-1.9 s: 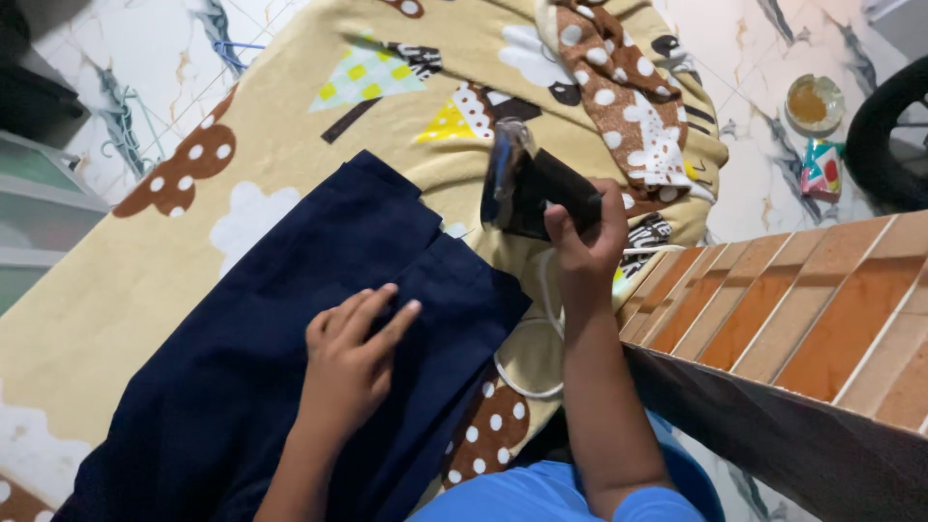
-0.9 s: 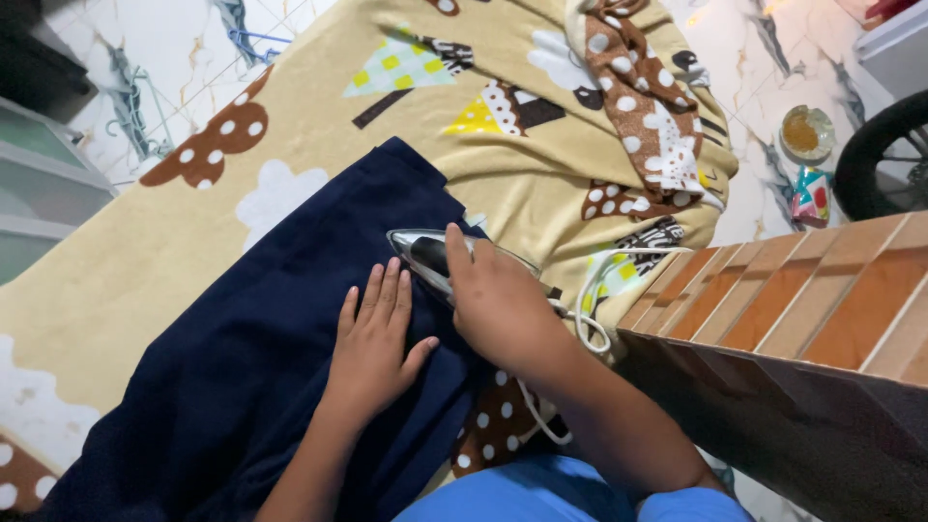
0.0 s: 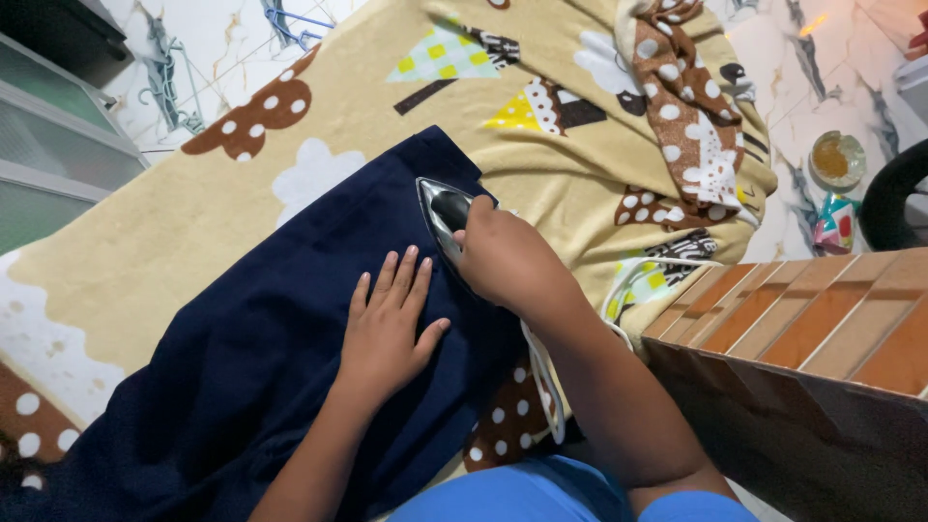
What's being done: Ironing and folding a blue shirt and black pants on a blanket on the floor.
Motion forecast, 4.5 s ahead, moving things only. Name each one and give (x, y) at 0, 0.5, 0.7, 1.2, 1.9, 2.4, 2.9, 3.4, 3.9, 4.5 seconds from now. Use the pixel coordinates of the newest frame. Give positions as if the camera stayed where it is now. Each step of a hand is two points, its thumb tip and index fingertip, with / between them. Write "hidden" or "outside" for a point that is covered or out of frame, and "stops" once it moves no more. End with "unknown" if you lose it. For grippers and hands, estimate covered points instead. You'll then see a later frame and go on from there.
black and silver iron: (457, 226) (444, 218) (441, 217) (432, 226) (428, 230) (421, 233) (402, 242) (397, 245) stops
left hand: (444, 322)/(424, 260) (428, 316)/(409, 253) (427, 317)/(401, 249) (426, 318)/(394, 247) (424, 320)/(393, 249) (406, 322)/(363, 252) (400, 329)/(349, 254) stops
right hand: (458, 237)/(482, 227) (446, 231)/(468, 220) (446, 233)/(467, 219) (437, 244)/(459, 235) (433, 245)/(454, 234) (427, 248)/(448, 240) (409, 261)/(429, 251) (403, 267)/(424, 256) stops

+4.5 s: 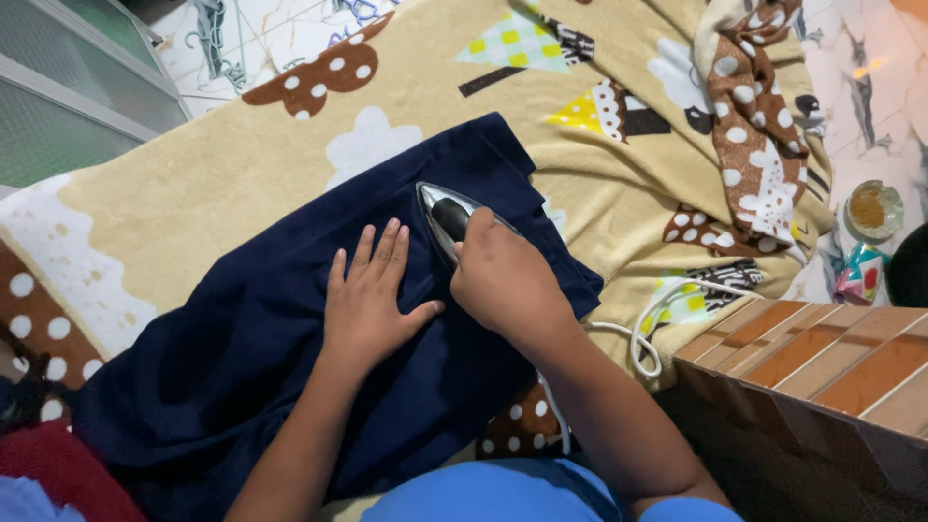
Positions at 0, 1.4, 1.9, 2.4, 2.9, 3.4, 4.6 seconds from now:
black and silver iron: (455, 225) (446, 235) (438, 240) (435, 244) (433, 250) (436, 250) (424, 250)
left hand: (434, 309)/(400, 227) (424, 310)/(382, 234) (420, 315)/(376, 235) (410, 317)/(365, 240) (408, 318)/(364, 245) (406, 316)/(365, 245) (400, 320)/(360, 251)
right hand: (458, 247)/(481, 237) (450, 258)/(472, 246) (442, 263)/(465, 251) (437, 268)/(462, 256) (434, 275)/(460, 261) (439, 275)/(462, 261) (429, 273)/(452, 260)

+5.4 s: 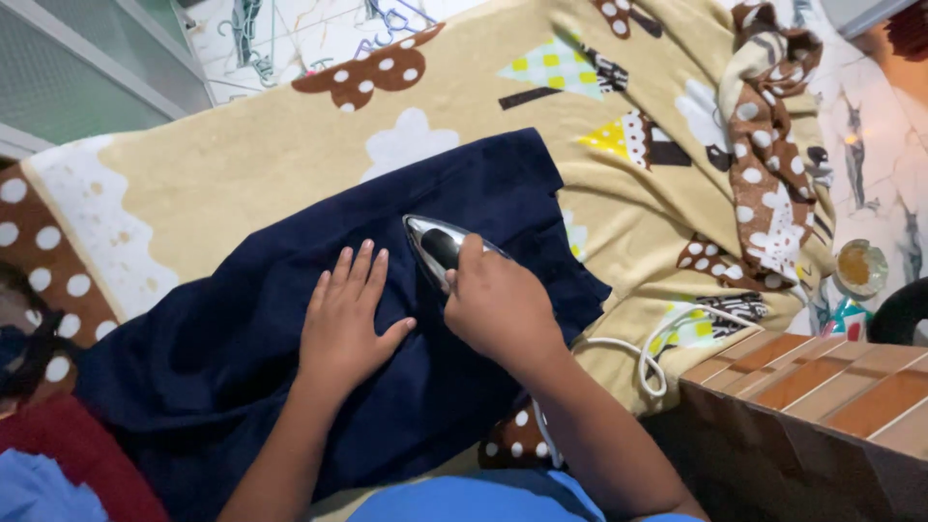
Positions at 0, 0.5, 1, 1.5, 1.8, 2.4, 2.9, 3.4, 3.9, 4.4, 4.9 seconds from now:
black and silver iron: (447, 255) (445, 254) (428, 262) (401, 269) (370, 288) (324, 312) (291, 321) (249, 345) (207, 357) (195, 363) (191, 368)
left hand: (409, 324)/(380, 249) (409, 322)/(384, 247) (400, 328)/(373, 253) (372, 342)/(335, 275) (354, 358)/(313, 293) (320, 397)/(263, 340) (303, 411)/(247, 369) (286, 422)/(234, 391) (288, 427)/(236, 398) (289, 426)/(238, 398) (285, 437)/(235, 407)
right hand: (452, 273)/(471, 259) (445, 276)/(468, 264) (424, 278)/(452, 268) (397, 282)/(430, 273) (367, 301)/(403, 283) (324, 322)/(355, 300) (293, 327)/(323, 300) (246, 348)/(269, 317) (206, 364)/(223, 329) (190, 374)/(209, 336) (185, 390)/(214, 340)

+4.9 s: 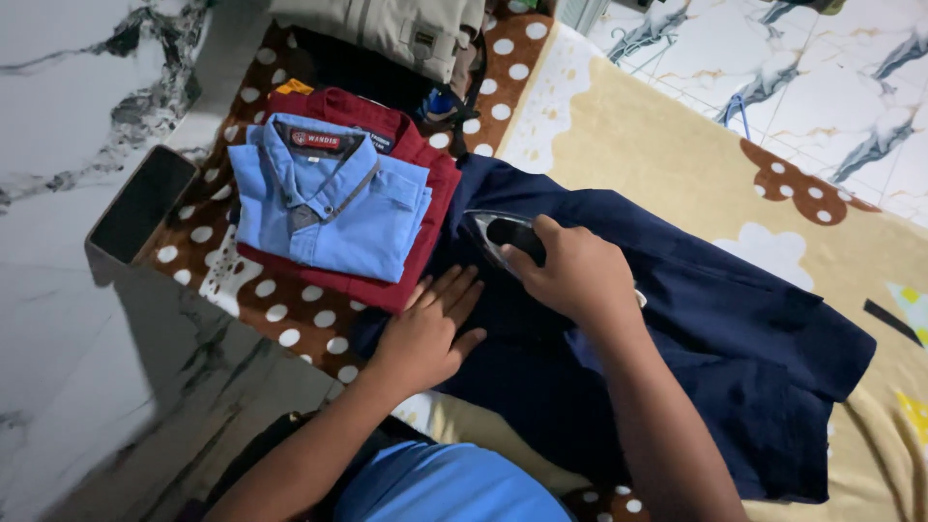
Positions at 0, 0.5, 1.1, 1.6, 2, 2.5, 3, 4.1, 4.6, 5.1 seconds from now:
black and silver iron: (518, 244) (505, 288) (476, 327) (511, 337) (536, 330) (567, 324) (641, 334) (687, 386) (797, 497) outside
navy blue garment: (580, 345) (580, 345) (580, 345) (580, 345) (603, 299) (577, 310) stops
left hand: (479, 336)/(475, 283) (426, 347)/(431, 329) (414, 331)/(401, 323) (419, 315)/(403, 316) (440, 330)/(442, 309) (475, 330)/(474, 318) (471, 303)/(461, 300) (534, 366)/(542, 346) (599, 399)/(610, 385) (659, 472)/(673, 462)
right hand: (506, 253)/(542, 244) (494, 306)/(526, 287) (466, 354)/(498, 327) (501, 364)/(537, 343) (526, 355)/(558, 333) (557, 345)/(591, 324) (632, 346)/(676, 355) (692, 385)/(724, 417) outside outside

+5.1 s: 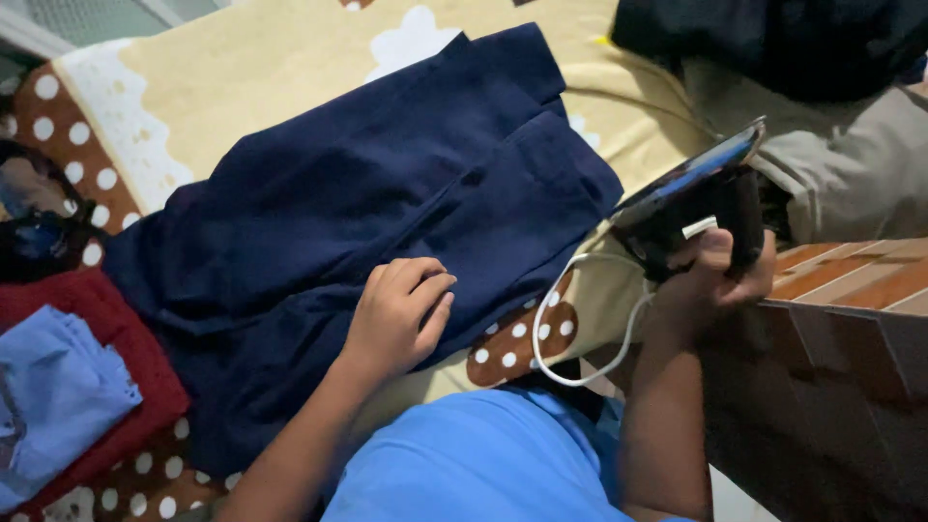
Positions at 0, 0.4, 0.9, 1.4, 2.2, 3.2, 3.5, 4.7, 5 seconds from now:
black and silver iron: (692, 206) (710, 213) (703, 207) stops
navy blue garment: (370, 239) (370, 239) (370, 239) (370, 239) (410, 254) (375, 260) (366, 274) (359, 288) (361, 275)
left hand: (448, 300)/(449, 282) (472, 294)/(476, 277) (496, 274)/(503, 249) (513, 196)/(522, 167) (524, 160)/(523, 84) (399, 129)/(425, 114) (319, 161)/(359, 154) (381, 236)/(387, 188) (371, 142)/(343, 80)
right hand: (720, 230)/(709, 243) (729, 249)/(758, 227) (673, 253)/(763, 245) (560, 228)/(628, 191) (559, 220)/(585, 196) (510, 271)/(496, 223) (458, 312)/(416, 258) (460, 250)/(480, 207) (462, 273)/(477, 253)

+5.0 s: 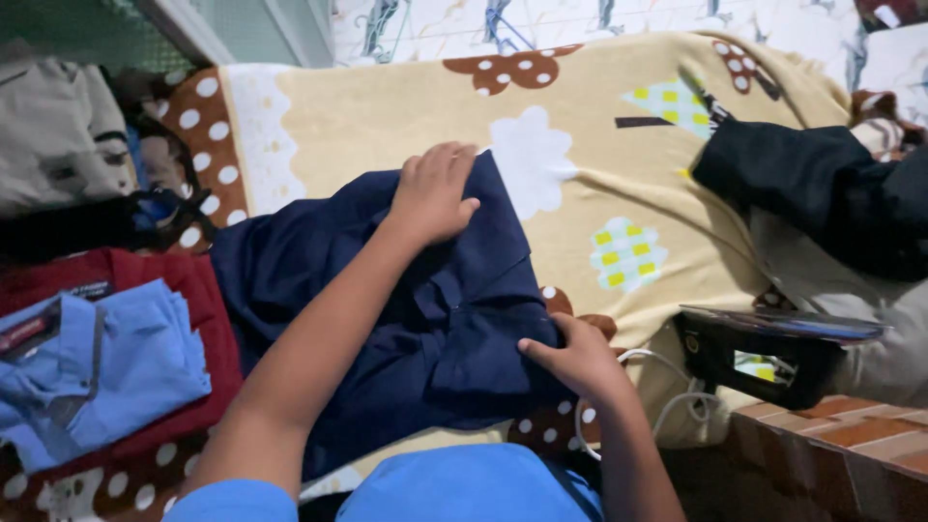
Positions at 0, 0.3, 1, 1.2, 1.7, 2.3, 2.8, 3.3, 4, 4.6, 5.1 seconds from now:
navy blue garment: (413, 312) (423, 311) (486, 293) (496, 286) (440, 291) (380, 277) (372, 275) (383, 273) (410, 320) (440, 395) (460, 307)
left hand: (475, 204)/(471, 148) (492, 174)/(489, 149) (584, 156)/(580, 128) (586, 154)/(605, 108) (455, 149)/(463, 138) (275, 182)/(289, 184) (284, 202)/(289, 163) (299, 217)/(302, 158) (291, 345)/(316, 300) (300, 386)/(322, 359) (360, 251)/(370, 245)
right hand: (524, 341)/(538, 325) (537, 344)/(543, 323) (627, 338)/(638, 324) (633, 339)/(646, 327) (579, 359)/(593, 324) (399, 398)/(374, 362) (331, 444)/(319, 390) (377, 411)/(352, 380) (548, 373)/(536, 341) (610, 387)/(600, 345) (579, 253)/(562, 228)

